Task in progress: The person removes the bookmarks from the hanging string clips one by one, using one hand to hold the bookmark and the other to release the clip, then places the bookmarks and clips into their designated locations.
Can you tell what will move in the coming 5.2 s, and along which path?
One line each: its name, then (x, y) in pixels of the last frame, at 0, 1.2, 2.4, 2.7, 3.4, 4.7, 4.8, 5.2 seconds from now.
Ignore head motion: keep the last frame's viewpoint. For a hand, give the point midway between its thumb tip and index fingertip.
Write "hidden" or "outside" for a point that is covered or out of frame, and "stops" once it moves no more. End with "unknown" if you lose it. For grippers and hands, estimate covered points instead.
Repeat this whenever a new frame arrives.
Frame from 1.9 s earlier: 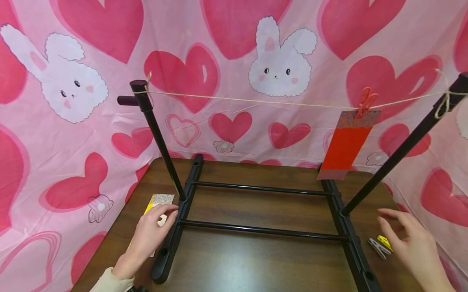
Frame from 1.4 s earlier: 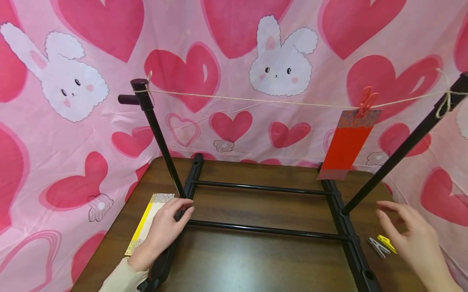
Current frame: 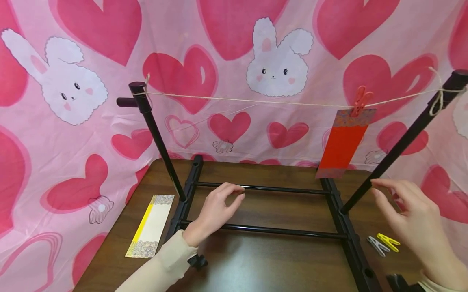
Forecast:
left hand: (244, 196) (278, 171) (309, 158) (315, 158) (327, 157) (332, 159) stops
right hand: (377, 190) (371, 169) (380, 131) (383, 118) (374, 98) (368, 88) stops

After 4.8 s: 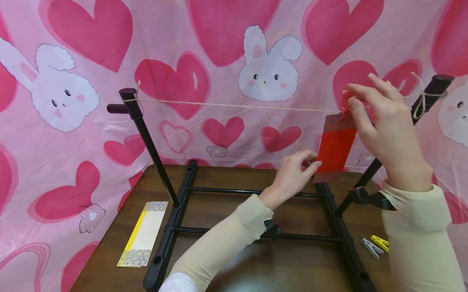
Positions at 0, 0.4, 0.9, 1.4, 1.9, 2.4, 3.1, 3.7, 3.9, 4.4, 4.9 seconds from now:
red bookmark with patterned ends: (335, 149) (334, 150) (332, 151) (330, 151) (328, 151) (328, 153) (324, 157) (320, 160) (320, 162) (317, 164) (314, 168)
red clothespin: (347, 105) (346, 106) (347, 107) (348, 107) (348, 103) (349, 102) (352, 105) (353, 115) (352, 117) (355, 124) (357, 129)
left hand: (323, 163) (324, 164) (321, 165) (319, 165) (317, 165) (316, 167) (312, 171) (309, 174) (310, 175) (306, 178) (302, 183)
right hand: (354, 92) (354, 93) (356, 96) (361, 94) (361, 92) (362, 92) (367, 97) (368, 110) (366, 113) (369, 122) (373, 127)

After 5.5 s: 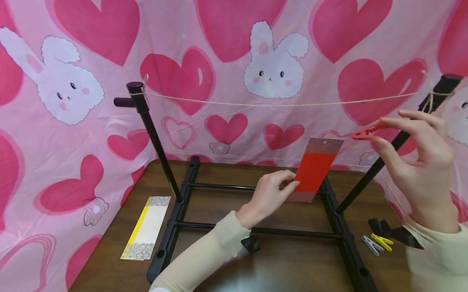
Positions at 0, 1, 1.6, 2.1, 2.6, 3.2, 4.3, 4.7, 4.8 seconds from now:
red bookmark with patterned ends: (313, 170) (304, 174) (296, 178) (288, 178) (283, 178) (274, 183) (258, 185) (252, 187) (250, 188)
red clothespin: (367, 132) (360, 139) (362, 144) (362, 149) (361, 154) (361, 159) (367, 169) (370, 175) (370, 175)
left hand: (302, 184) (292, 187) (284, 191) (277, 191) (272, 192) (263, 195) (248, 198) (242, 200) (241, 201)
right hand: (383, 128) (382, 141) (385, 148) (383, 152) (380, 157) (381, 164) (386, 176) (390, 181) (390, 181)

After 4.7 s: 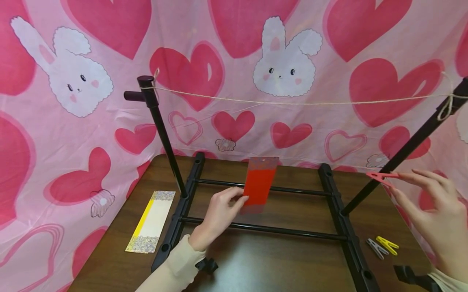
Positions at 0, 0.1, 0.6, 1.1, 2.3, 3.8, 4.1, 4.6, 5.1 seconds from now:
red bookmark with patterned ends: (259, 186) (257, 186) (248, 187) (239, 188) (213, 189) (191, 193) (187, 194) (182, 199) (172, 201)
red clothespin: (381, 178) (381, 178) (386, 183) (388, 186) (391, 197) (390, 208) (388, 209) (389, 213) (392, 215)
left hand: (249, 198) (248, 199) (239, 201) (230, 202) (206, 204) (184, 209) (180, 210) (173, 214) (162, 215)
right hand: (402, 185) (403, 185) (407, 189) (410, 192) (410, 204) (407, 215) (406, 217) (404, 217) (406, 221)

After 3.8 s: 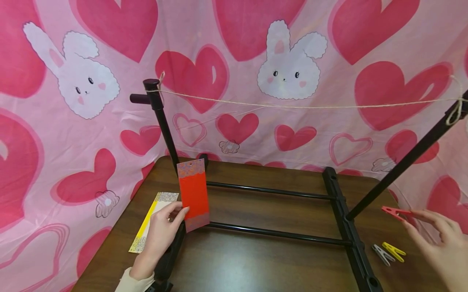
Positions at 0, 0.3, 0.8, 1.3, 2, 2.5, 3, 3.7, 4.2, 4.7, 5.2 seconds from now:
red bookmark with patterned ends: (195, 195) (191, 196) (185, 200) (175, 202) (166, 206) (159, 208) (153, 210) (151, 212) (154, 214) (157, 217) (160, 218)
red clothespin: (396, 213) (394, 214) (395, 218) (398, 221) (398, 223) (397, 223) (395, 228) (391, 237) (387, 240) (383, 246) (384, 247)
left hand: (187, 211) (183, 212) (176, 216) (165, 217) (154, 221) (147, 221) (141, 221) (138, 221) (142, 221) (145, 224) (149, 224)
right hand: (415, 221) (413, 223) (411, 223) (413, 227) (414, 230) (414, 231) (411, 236) (405, 247) (401, 251) (397, 255) (397, 254)

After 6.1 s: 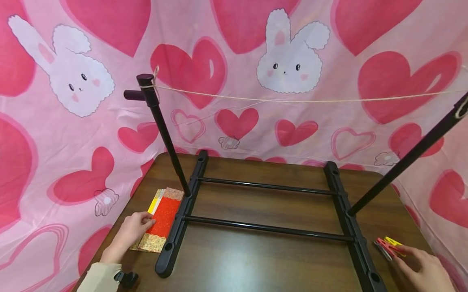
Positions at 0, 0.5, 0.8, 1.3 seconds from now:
right hand: (400, 257) (393, 260) (391, 262) unknown

